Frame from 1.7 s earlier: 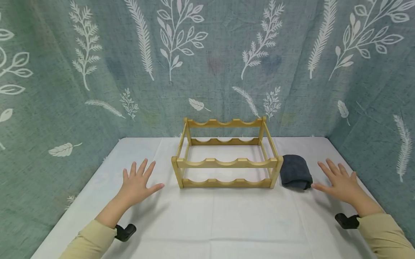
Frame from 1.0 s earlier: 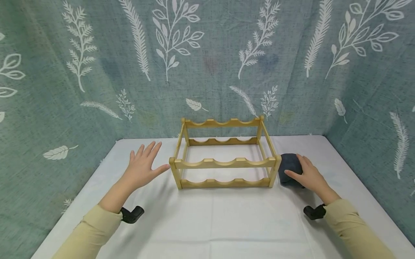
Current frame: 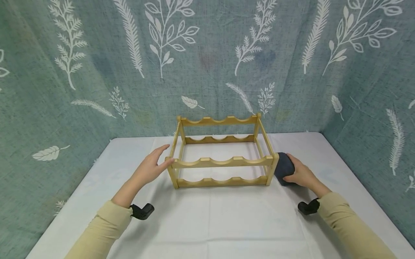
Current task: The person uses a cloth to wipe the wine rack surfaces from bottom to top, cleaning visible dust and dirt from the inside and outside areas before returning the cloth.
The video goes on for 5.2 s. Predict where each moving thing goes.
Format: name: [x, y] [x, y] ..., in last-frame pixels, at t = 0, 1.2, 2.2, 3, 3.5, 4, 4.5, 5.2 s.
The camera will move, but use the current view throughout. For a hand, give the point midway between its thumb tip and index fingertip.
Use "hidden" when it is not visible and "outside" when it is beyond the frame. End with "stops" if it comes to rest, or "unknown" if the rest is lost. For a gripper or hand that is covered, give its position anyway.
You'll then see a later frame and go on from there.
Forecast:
dark blue-gray folded cloth: [285, 168] [285, 173] [261, 195] [236, 200] [233, 203] [224, 203] [187, 199] [205, 191]
right hand: [277, 165] [277, 169] [254, 190] [230, 195] [226, 205] [217, 204] [182, 196] [201, 190]

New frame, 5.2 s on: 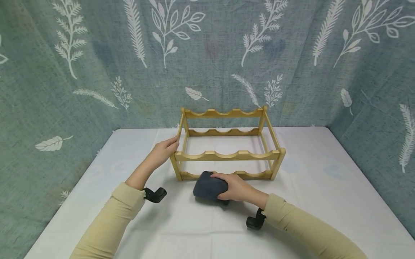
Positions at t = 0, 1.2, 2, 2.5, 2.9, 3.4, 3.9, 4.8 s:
dark blue-gray folded cloth: [211, 188] [272, 190] [199, 188] [188, 188] [212, 188] [244, 189] [276, 189] [291, 178]
right hand: [206, 186] [265, 187] [194, 186] [184, 186] [207, 186] [238, 186] [269, 187] [285, 176]

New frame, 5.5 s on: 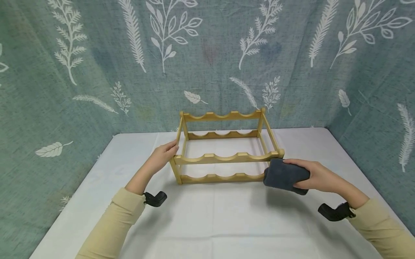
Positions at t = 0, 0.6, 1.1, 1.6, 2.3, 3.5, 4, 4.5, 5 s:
dark blue-gray folded cloth: [286, 176] [247, 174] [208, 176] [183, 176] [230, 175] [238, 176] [189, 175] [178, 177] [181, 187]
right hand: [278, 173] [242, 171] [203, 174] [181, 174] [226, 171] [234, 173] [186, 172] [175, 173] [178, 183]

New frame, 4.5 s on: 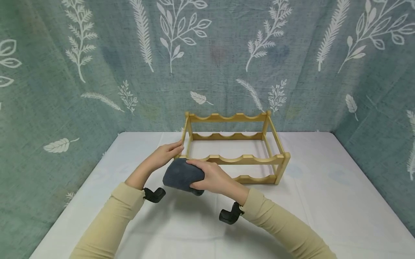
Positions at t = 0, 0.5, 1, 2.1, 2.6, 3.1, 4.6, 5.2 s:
dark blue-gray folded cloth: [184, 176] [186, 186] [188, 188] [276, 173] [292, 159] [280, 130] [206, 147] [220, 148]
wooden two-tier wine rack: [232, 148] [232, 148] [232, 148] [232, 148] [232, 149] [238, 156] [240, 159] [240, 159]
right hand: [181, 172] [183, 183] [184, 184] [271, 169] [287, 155] [276, 126] [198, 145] [213, 146]

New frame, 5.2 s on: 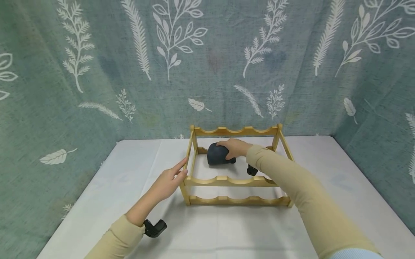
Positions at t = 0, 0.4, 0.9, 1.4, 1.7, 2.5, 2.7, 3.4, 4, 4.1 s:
dark blue-gray folded cloth: [219, 154] [205, 159] [212, 156] [230, 156] [247, 156] [246, 155] [225, 152] [223, 157] [259, 159] [267, 159]
right hand: [213, 152] [199, 155] [206, 152] [224, 153] [239, 152] [239, 151] [218, 149] [217, 153] unknown

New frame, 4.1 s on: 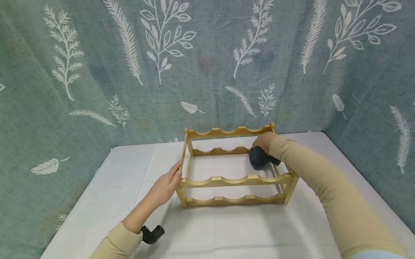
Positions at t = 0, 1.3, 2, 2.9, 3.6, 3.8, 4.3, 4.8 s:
dark blue-gray folded cloth: [260, 158] [261, 135] [225, 134] [214, 136] [263, 134] [261, 145] [210, 148] [201, 145]
right hand: [254, 152] [254, 131] [218, 132] [209, 135] [256, 132] [250, 140] [203, 145] [197, 142]

